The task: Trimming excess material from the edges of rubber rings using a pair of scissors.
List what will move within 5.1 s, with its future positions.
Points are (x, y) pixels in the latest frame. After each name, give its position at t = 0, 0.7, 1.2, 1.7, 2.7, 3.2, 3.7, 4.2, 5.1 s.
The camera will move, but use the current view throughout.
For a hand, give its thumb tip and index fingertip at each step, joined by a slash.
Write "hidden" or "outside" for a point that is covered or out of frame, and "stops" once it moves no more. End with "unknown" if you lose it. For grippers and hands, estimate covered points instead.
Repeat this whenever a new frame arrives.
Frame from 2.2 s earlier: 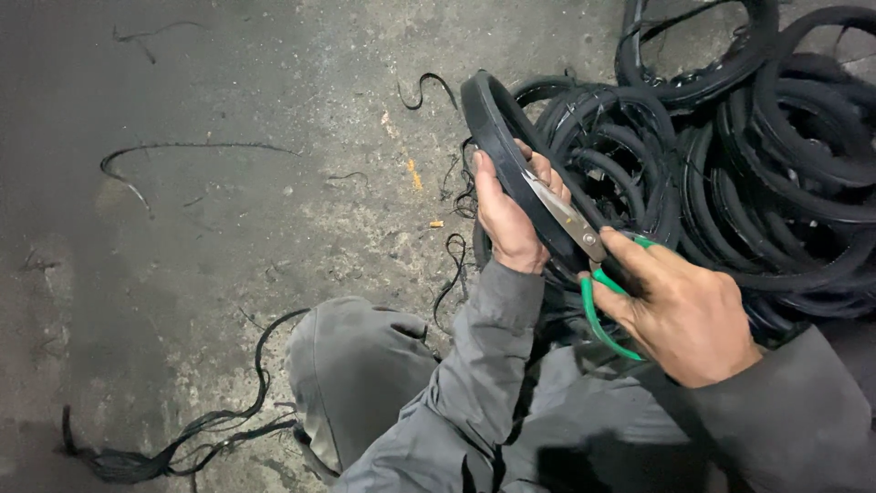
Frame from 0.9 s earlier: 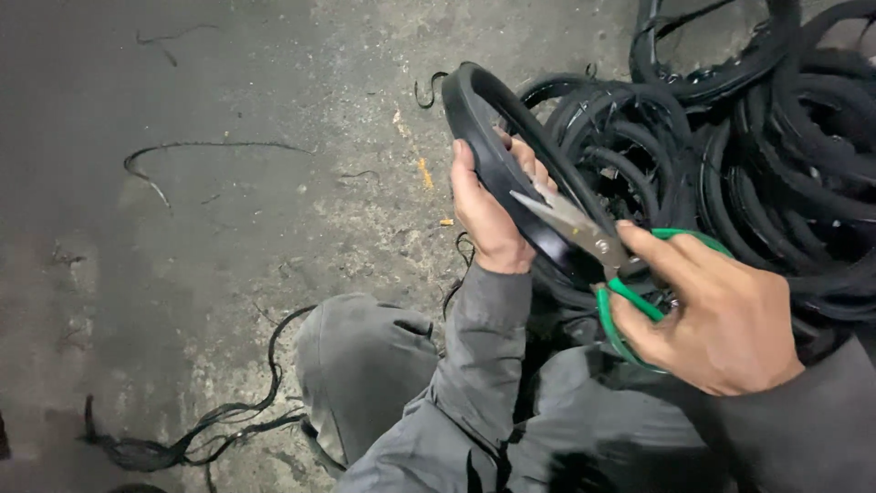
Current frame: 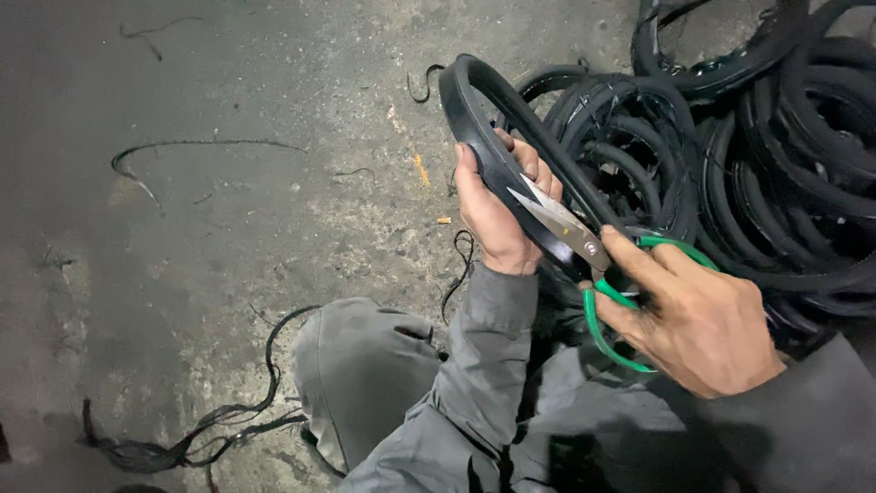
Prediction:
green-handled scissors: (597, 257) (600, 245) (609, 237) (607, 239) (609, 253) (604, 253) (606, 245) (610, 240) (610, 259)
black rubber ring: (528, 168) (536, 163) (545, 164) (539, 172) (541, 177) (540, 174) (547, 170) (554, 169) (536, 189)
left hand: (457, 146)/(510, 144) (477, 149)/(528, 148) (501, 155)/(548, 151) (473, 119)/(543, 125) (463, 149)/(527, 146) (471, 153)/(535, 148) (491, 153)/(553, 152) (509, 162)/(565, 163) (462, 135)/(520, 137)
right hand: (595, 303)/(609, 230) (599, 294)/(609, 230) (602, 281)/(619, 220) (602, 281)/(619, 221) (606, 292)/(623, 227) (597, 295)/(616, 230) (601, 293)/(607, 238) (602, 284)/(615, 229) (604, 298)/(622, 224)

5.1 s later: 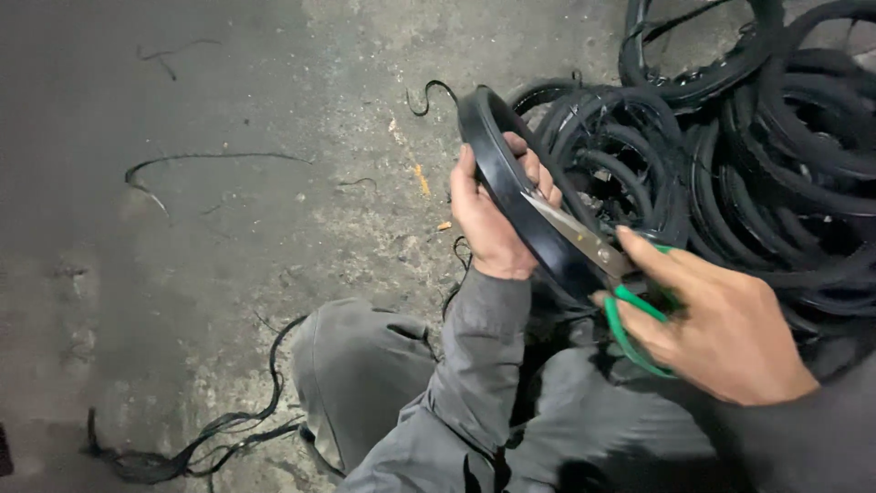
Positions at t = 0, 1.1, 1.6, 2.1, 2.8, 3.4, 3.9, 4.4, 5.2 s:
green-handled scissors: (613, 266) (605, 298) (602, 296) (599, 297) (590, 295) (586, 284) (592, 300) (603, 312) (599, 309)
black rubber ring: (537, 197) (566, 210) (567, 207) (568, 209) (563, 208) (559, 209) (561, 222) (557, 212) (560, 211)
left hand: (461, 146)/(520, 147) (482, 176)/(534, 184) (495, 180)/(547, 193) (495, 183)/(547, 199) (503, 193)/(552, 208) (511, 205)/(553, 221) (490, 157)/(558, 176) (488, 165)/(536, 164) (486, 169)/(538, 177)
right hand: (608, 305)/(624, 231) (601, 329)/(610, 271) (598, 327)/(608, 269) (593, 333)/(606, 271) (588, 327)/(586, 297) (587, 322)/(577, 308) (601, 338)/(595, 314) (599, 347)/(605, 284) (593, 342)/(609, 292)

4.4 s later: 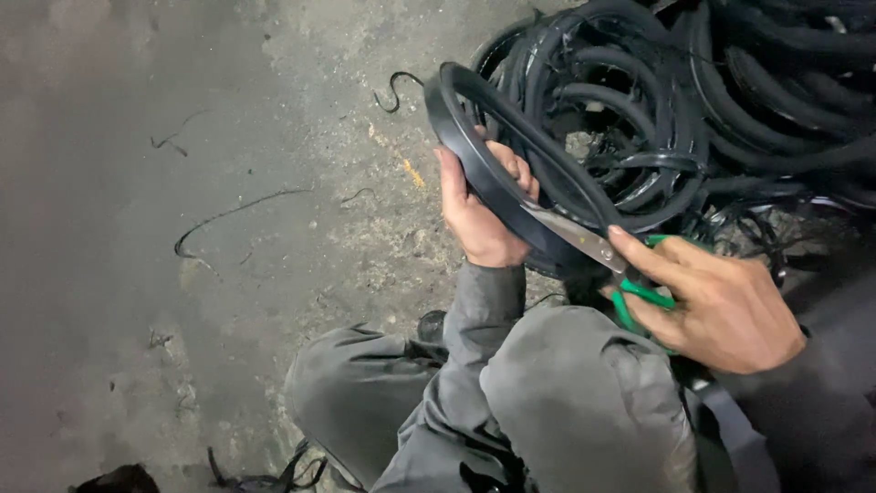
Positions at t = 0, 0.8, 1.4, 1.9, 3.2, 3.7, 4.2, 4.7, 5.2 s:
green-handled scissors: (615, 262) (607, 260) (599, 256) (595, 255) (582, 213) (612, 259) (623, 259) (608, 258) (598, 251)
black rubber ring: (524, 171) (528, 169) (529, 164) (532, 166) (532, 157) (539, 188) (545, 182) (543, 176) (540, 172)
left hand: (431, 152)/(485, 128) (434, 155)/(490, 143) (443, 157)/(499, 147) (451, 159)/(506, 154) (497, 168)/(542, 156) (416, 147)/(491, 136) (430, 154)/(501, 147) (438, 156)/(505, 153) (446, 159)/(513, 157)
right hand: (622, 300)/(608, 230) (612, 296)/(610, 240) (598, 296)/(601, 234) (594, 294)/(597, 231) (596, 253)/(578, 240) (619, 297)/(609, 236) (631, 292)/(623, 236) (611, 300)/(608, 236) (596, 289)/(599, 224)

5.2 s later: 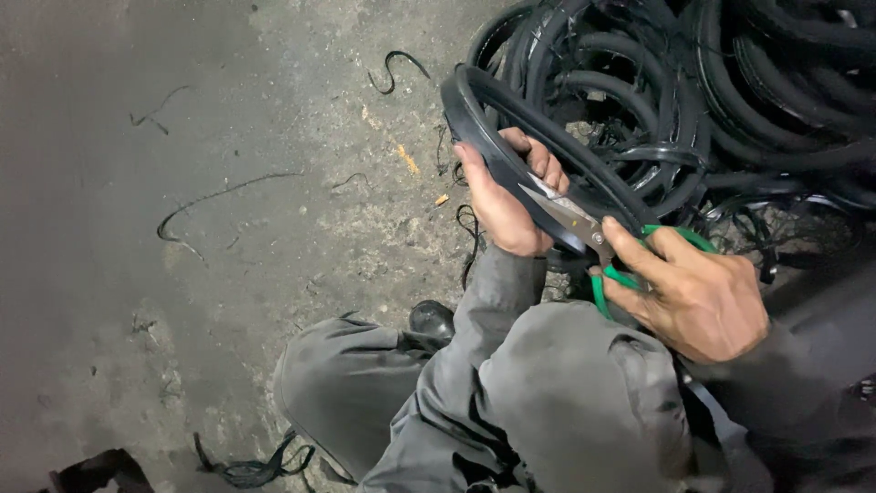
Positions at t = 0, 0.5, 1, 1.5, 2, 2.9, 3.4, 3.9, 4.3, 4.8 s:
green-handled scissors: (604, 248) (595, 235) (588, 220) (623, 226) (632, 253) (620, 257) (604, 247) (591, 232) (590, 224) (606, 243)
left hand: (450, 148)/(520, 147) (469, 150)/(533, 152) (484, 154)/(545, 151) (484, 145)/(557, 139) (444, 134)/(509, 124) (450, 139)/(515, 132) (460, 147)/(520, 145) (471, 150)/(529, 150) (483, 151)/(540, 151) (438, 136)/(517, 124)
right hand: (600, 286)/(606, 221) (599, 279)/(587, 245) (595, 264)/(580, 250) (631, 267)/(621, 260) (641, 291)/(632, 230) (622, 293)/(624, 229) (603, 285)/(611, 220) (596, 276)/(586, 233) (592, 265)/(584, 236) (625, 274)/(608, 245)

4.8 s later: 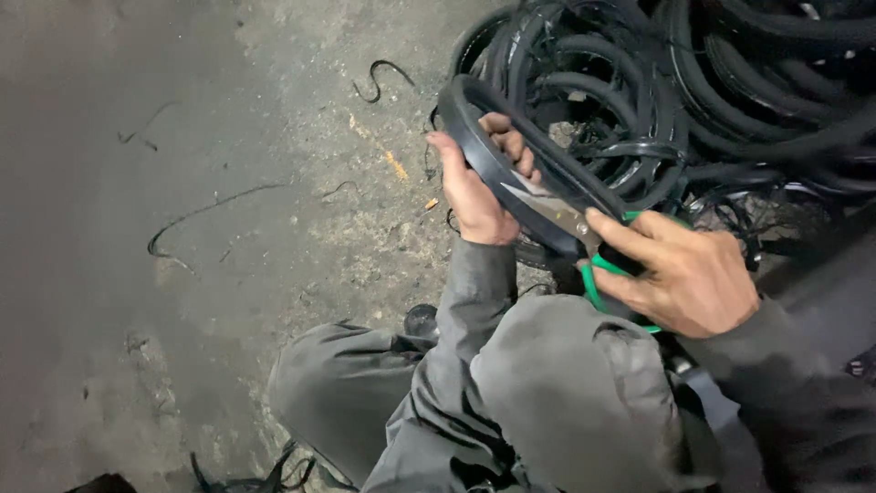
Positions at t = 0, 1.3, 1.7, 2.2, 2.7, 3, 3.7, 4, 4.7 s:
green-handled scissors: (590, 238) (592, 242) (579, 229) (567, 212) (567, 191) (597, 232) (615, 247) (609, 248) (593, 237)
black rubber ring: (534, 173) (526, 155) (526, 150) (527, 143) (529, 139) (538, 169) (529, 160) (529, 156) (529, 152)
left hand: (424, 137)/(500, 125) (437, 145)/(502, 142) (452, 148)/(515, 149) (468, 148)/(528, 151) (488, 151)/(539, 141) (436, 130)/(508, 122) (425, 143)/(491, 130) (426, 143)/(493, 131) (443, 147)/(511, 145)
right hand: (609, 268)/(591, 240) (592, 280)/(594, 217) (589, 273)/(572, 256) (570, 254)/(569, 199) (575, 230)/(574, 189) (619, 270)/(596, 246) (622, 281)/(614, 221) (610, 286)/(609, 222) (597, 280)/(594, 230)

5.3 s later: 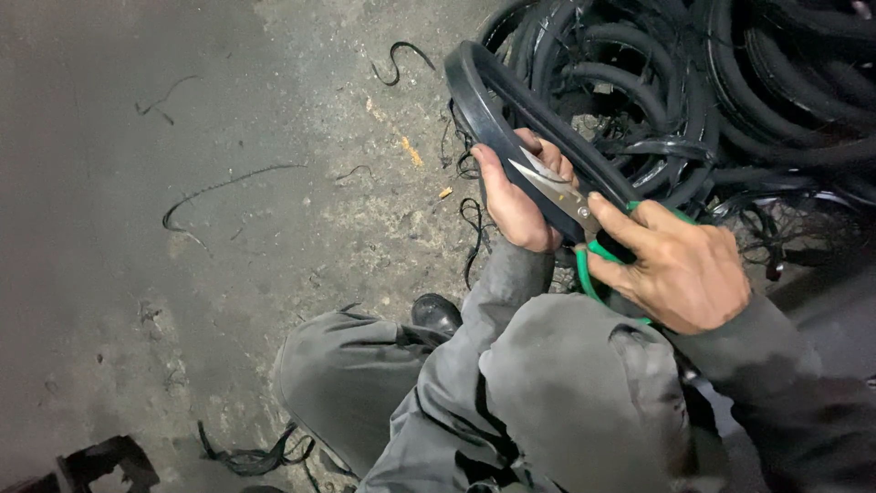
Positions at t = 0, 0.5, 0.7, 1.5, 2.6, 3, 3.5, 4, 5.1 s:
green-handled scissors: (590, 223) (577, 199) (570, 184) (620, 239) (592, 231) (567, 200) (579, 146) (664, 229) (611, 199)
black rubber ring: (541, 147) (538, 134) (537, 133) (553, 169) (542, 158) (536, 145) (534, 172) (556, 156) (558, 166)
left hand: (470, 147)/(532, 145) (488, 151)/(542, 144) (496, 154)/(544, 138) (446, 131)/(518, 117) (450, 151)/(512, 137) (471, 153)/(525, 142) (459, 158)/(511, 147) (469, 129)/(514, 103) (516, 160)/(565, 146)
right hand: (600, 266)/(583, 252) (573, 241)/(584, 179) (567, 223)/(575, 161) (625, 278)/(613, 228) (602, 271)/(593, 219) (575, 237)/(568, 184) (571, 183)/(572, 137) (656, 259)/(684, 204) (610, 238)/(612, 182)

